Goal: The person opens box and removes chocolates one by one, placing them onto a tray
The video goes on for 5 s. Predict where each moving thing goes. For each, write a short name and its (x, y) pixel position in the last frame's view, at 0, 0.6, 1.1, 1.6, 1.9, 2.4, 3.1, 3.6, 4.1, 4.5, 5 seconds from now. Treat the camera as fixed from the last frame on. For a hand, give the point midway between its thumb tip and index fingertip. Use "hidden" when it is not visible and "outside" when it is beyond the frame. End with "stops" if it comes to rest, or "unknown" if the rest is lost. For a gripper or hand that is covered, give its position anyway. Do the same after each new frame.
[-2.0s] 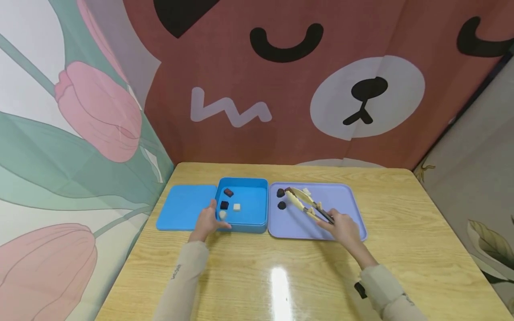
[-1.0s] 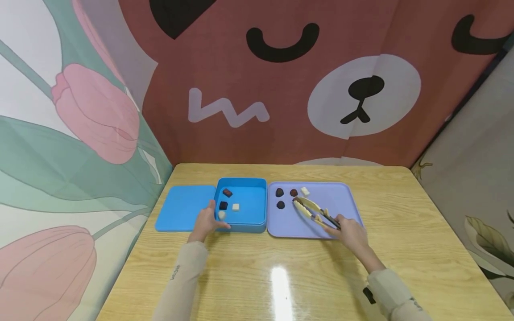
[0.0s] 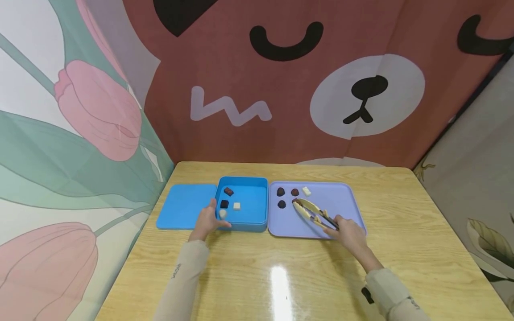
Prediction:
cream-tipped tongs: (316, 213) (316, 213) (316, 214) (316, 211) (312, 209) (302, 206) (284, 205) (271, 206) (261, 207) (258, 208) (256, 208)
right hand: (332, 230) (331, 230) (333, 231) (332, 227) (328, 225) (317, 220) (298, 216) (287, 219) (277, 219) (273, 219) (270, 217)

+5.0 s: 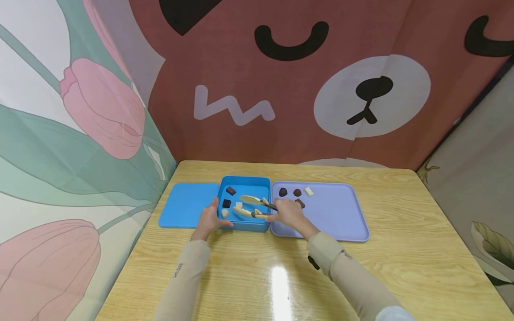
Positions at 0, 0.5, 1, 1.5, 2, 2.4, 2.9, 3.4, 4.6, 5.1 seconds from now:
cream-tipped tongs: (259, 208) (257, 207) (257, 207) (257, 209) (258, 210) (258, 210) (258, 210) (260, 209) (271, 208) (278, 207)
white square chocolate: (239, 204) (239, 204) (239, 204) (238, 206) (238, 206) (238, 206) (238, 206) (239, 204) (248, 199) (254, 197)
right hand: (273, 217) (271, 216) (270, 214) (270, 216) (271, 218) (272, 218) (271, 218) (273, 217) (285, 219) (294, 219)

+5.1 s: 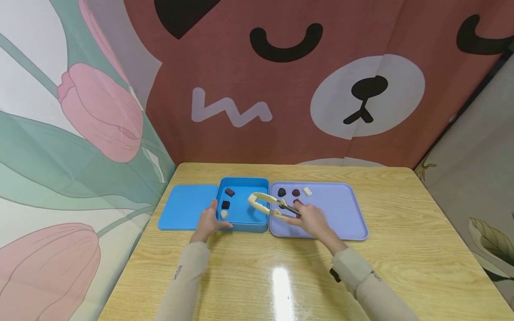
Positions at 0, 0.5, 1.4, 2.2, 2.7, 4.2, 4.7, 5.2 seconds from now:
cream-tipped tongs: (276, 207) (286, 207) (299, 208) (311, 211) (319, 213) (330, 215) stops
white square chocolate: (252, 198) (262, 197) (276, 195) (288, 197) (296, 198) (310, 201) stops
right hand: (292, 219) (300, 219) (315, 224) (327, 226) (334, 228) (346, 231) stops

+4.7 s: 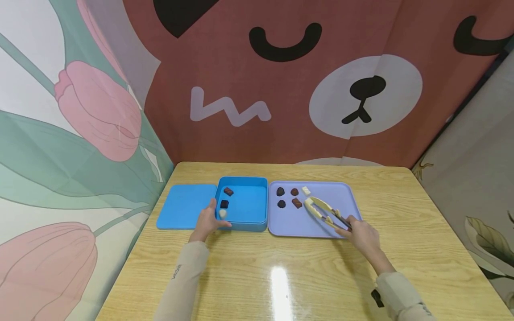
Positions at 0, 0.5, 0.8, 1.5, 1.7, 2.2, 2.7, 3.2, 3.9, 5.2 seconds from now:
cream-tipped tongs: (328, 214) (328, 214) (328, 214) (330, 214) (330, 214) (329, 212) (320, 207) (309, 205) (299, 205) (284, 205)
right hand: (344, 231) (344, 231) (344, 231) (345, 231) (345, 230) (344, 227) (333, 221) (323, 219) (313, 218) (297, 218)

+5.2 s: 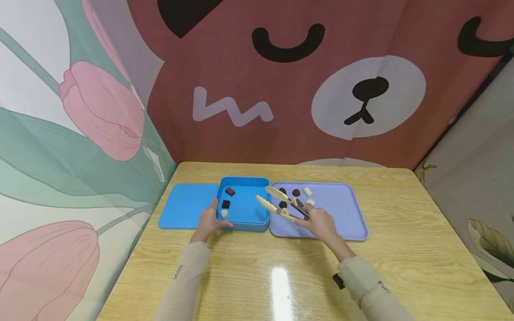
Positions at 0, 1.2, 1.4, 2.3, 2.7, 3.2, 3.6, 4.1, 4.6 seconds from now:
cream-tipped tongs: (286, 206) (274, 208) (272, 208) (262, 206) (259, 205) (253, 205) (251, 204) stops
right hand: (299, 219) (288, 220) (285, 219) (275, 216) (271, 215) (267, 214) (264, 211) (260, 210) (258, 209)

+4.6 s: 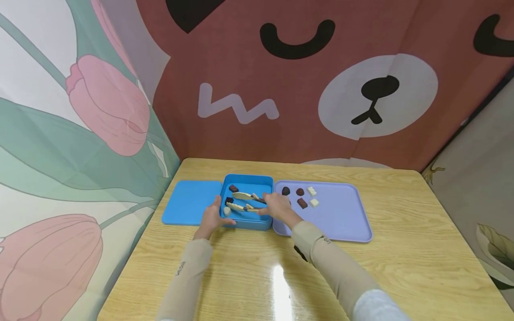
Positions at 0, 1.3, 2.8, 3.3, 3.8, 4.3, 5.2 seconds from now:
cream-tipped tongs: (251, 202) (252, 204) (261, 204) (266, 205) (272, 207) (281, 209) (299, 214)
dark square chocolate: (230, 201) (232, 200) (237, 196) (241, 196) (246, 198) (254, 198) (272, 199)
right hand: (262, 208) (262, 210) (274, 213) (281, 216) (287, 218) (297, 221) (316, 230)

